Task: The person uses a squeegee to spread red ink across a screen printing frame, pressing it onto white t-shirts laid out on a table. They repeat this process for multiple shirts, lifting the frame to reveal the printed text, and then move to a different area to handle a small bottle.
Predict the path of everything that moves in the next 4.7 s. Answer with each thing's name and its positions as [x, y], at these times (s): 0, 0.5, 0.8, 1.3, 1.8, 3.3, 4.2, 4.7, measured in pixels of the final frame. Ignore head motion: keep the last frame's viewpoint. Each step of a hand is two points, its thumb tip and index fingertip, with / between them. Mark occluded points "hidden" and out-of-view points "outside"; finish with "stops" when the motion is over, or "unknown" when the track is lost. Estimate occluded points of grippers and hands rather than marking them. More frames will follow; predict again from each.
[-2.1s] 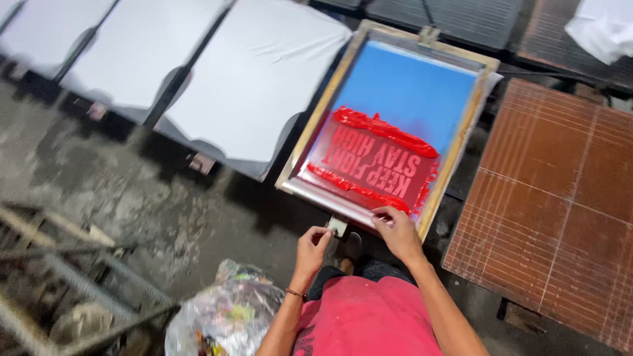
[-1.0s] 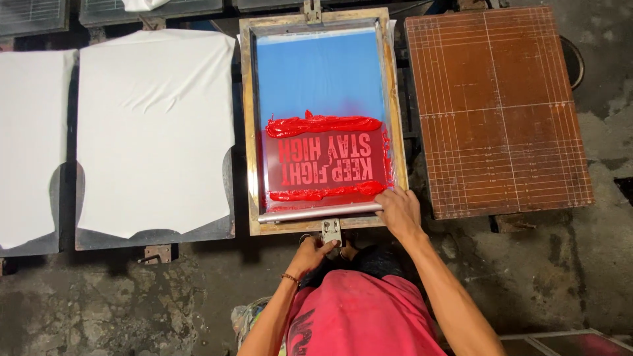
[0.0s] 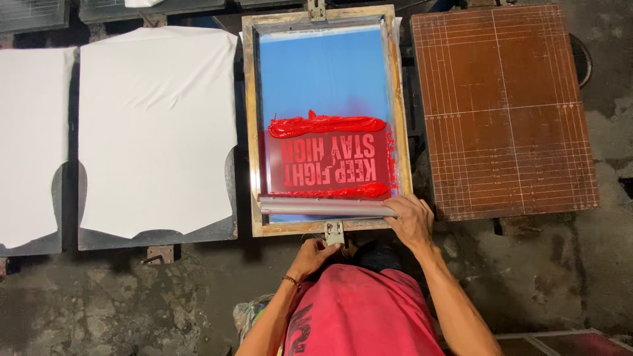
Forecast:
aluminum squeegee: [327, 207] [325, 211] [323, 208] [327, 185] [323, 123] [326, 189] [323, 140] [327, 190]
left hand: [338, 246]/[328, 254] [341, 243]/[332, 252] [322, 246]/[313, 253] [276, 189]/[276, 185] [274, 127]/[276, 127] [275, 190]/[277, 192] [272, 142]/[274, 145] [273, 195]/[276, 196]
right hand: [385, 213]/[383, 206] [382, 218]/[380, 209] [381, 217]/[379, 207] [380, 190]/[381, 184] [368, 124]/[375, 119] [370, 191]/[381, 188] [366, 145]/[373, 138] [370, 195]/[376, 187]

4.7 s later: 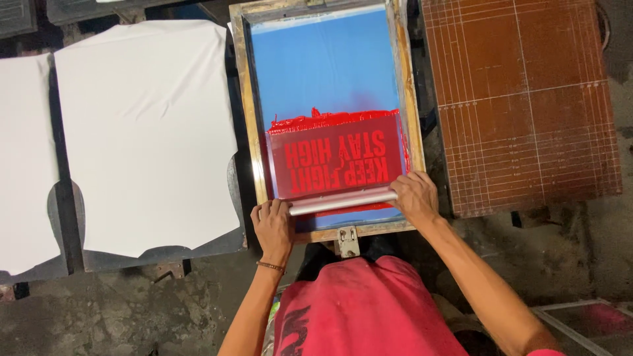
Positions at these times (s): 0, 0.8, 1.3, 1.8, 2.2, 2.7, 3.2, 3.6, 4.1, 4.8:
aluminum squeegee: [341, 201] [331, 142] [339, 195] [338, 198] [330, 128] [334, 158] [340, 203] [340, 209] [344, 228] [349, 231]
left hand: [285, 210]/[288, 211] [275, 152]/[280, 149] [285, 205]/[287, 203] [284, 204]/[283, 206] [276, 133]/[277, 136] [278, 165]/[280, 167] [284, 211]/[287, 209] [286, 215]/[289, 214] [294, 242]/[293, 236] [260, 186]/[248, 177]
right hand: [387, 202]/[393, 193] [375, 141]/[384, 134] [385, 196]/[393, 187] [395, 189]/[414, 158] [377, 128]/[383, 121] [376, 158]/[387, 149] [384, 203]/[392, 192] [388, 206]/[393, 198] [390, 228]/[396, 219] [421, 160]/[424, 149]

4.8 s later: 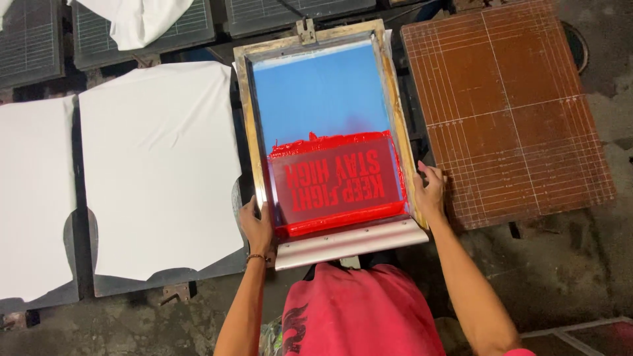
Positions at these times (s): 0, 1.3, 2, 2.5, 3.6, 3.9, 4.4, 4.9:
wooden screen printing frame: [325, 139] [324, 137] [324, 138] [327, 143] [168, 176] [148, 188] stops
aluminum squeegee: [350, 244] [351, 244] [351, 245] [357, 261] [185, 301] [153, 307] [148, 307] [142, 310]
left hand: [264, 203]/[253, 196] [265, 193]/[254, 188] [266, 186]/[255, 183] [253, 208]/[250, 204] [69, 259]/[82, 250] [42, 262]/[63, 251] [51, 260]/[67, 253] [39, 263]/[41, 250]
right hand: [415, 174]/[417, 164] [409, 169]/[416, 159] [410, 170]/[417, 160] [421, 175]/[427, 162] [241, 214]/[259, 195] [209, 226]/[229, 208] [201, 229]/[223, 212] [217, 248]/[227, 229]

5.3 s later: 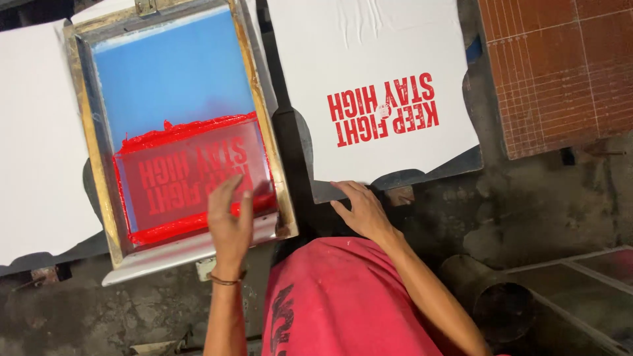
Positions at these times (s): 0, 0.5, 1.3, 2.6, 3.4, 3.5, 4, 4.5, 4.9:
left hand: [247, 194]/[243, 177] [380, 195]/[375, 182] [406, 181]/[399, 170] [416, 169]/[409, 161] [412, 159]/[407, 152] [411, 158]/[406, 151] [402, 154]/[398, 146] [393, 154]/[388, 146] [388, 154]/[385, 145]
right hand: [334, 201]/[330, 185] [409, 192]/[400, 179] [427, 180]/[416, 168] [432, 169]/[420, 160] [431, 158]/[420, 150] [431, 157]/[419, 148] [422, 152]/[412, 143] [413, 153]/[401, 144] [407, 151]/[396, 143]

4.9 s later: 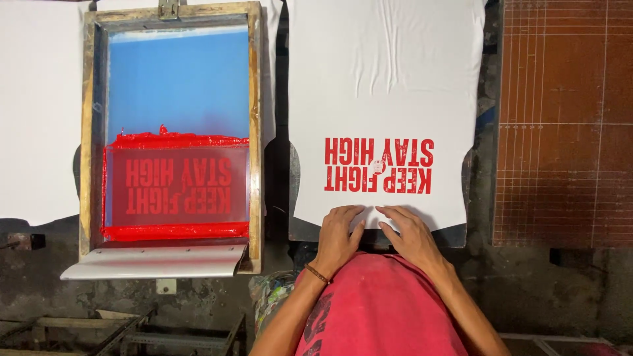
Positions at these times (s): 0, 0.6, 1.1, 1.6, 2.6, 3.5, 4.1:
left hand: [363, 221]/[364, 210] [361, 217]/[363, 206] [370, 214]/[370, 203] [375, 213]/[374, 202] [370, 247]/[368, 232] [356, 253]/[356, 242] [360, 250]/[359, 239]
right hand: [382, 223]/[375, 210] [383, 219]/[375, 209] [390, 214]/[382, 203] [397, 217]/[389, 207] [395, 252]/[385, 242] [380, 256]/[372, 245] [382, 252]/[374, 241]

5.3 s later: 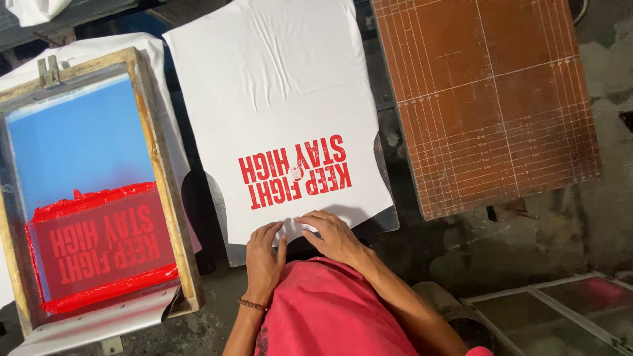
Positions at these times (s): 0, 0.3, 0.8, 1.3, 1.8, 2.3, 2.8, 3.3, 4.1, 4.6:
wooden screen printing frame: [87, 193] [87, 193] [87, 193] [87, 193] [87, 193] [90, 198] [87, 201] [78, 191] [84, 178] [83, 177]
aluminum squeegee: [95, 324] [95, 324] [95, 324] [95, 324] [95, 324] [100, 324] [88, 331] [76, 319] [86, 305] [89, 303]
left hand: [284, 236]/[283, 222] [268, 243]/[267, 229] [196, 278]/[195, 261] [36, 325]/[32, 310] outside outside outside outside outside outside
right hand: [303, 230]/[294, 220] [291, 235]/[283, 224] [221, 265]/[215, 256] [155, 269]/[156, 252] [152, 262]/[155, 241] [145, 256]/[152, 235] [111, 271]/[132, 246] [98, 260]/[113, 239] [113, 246]/[122, 228] [118, 244]/[125, 227]

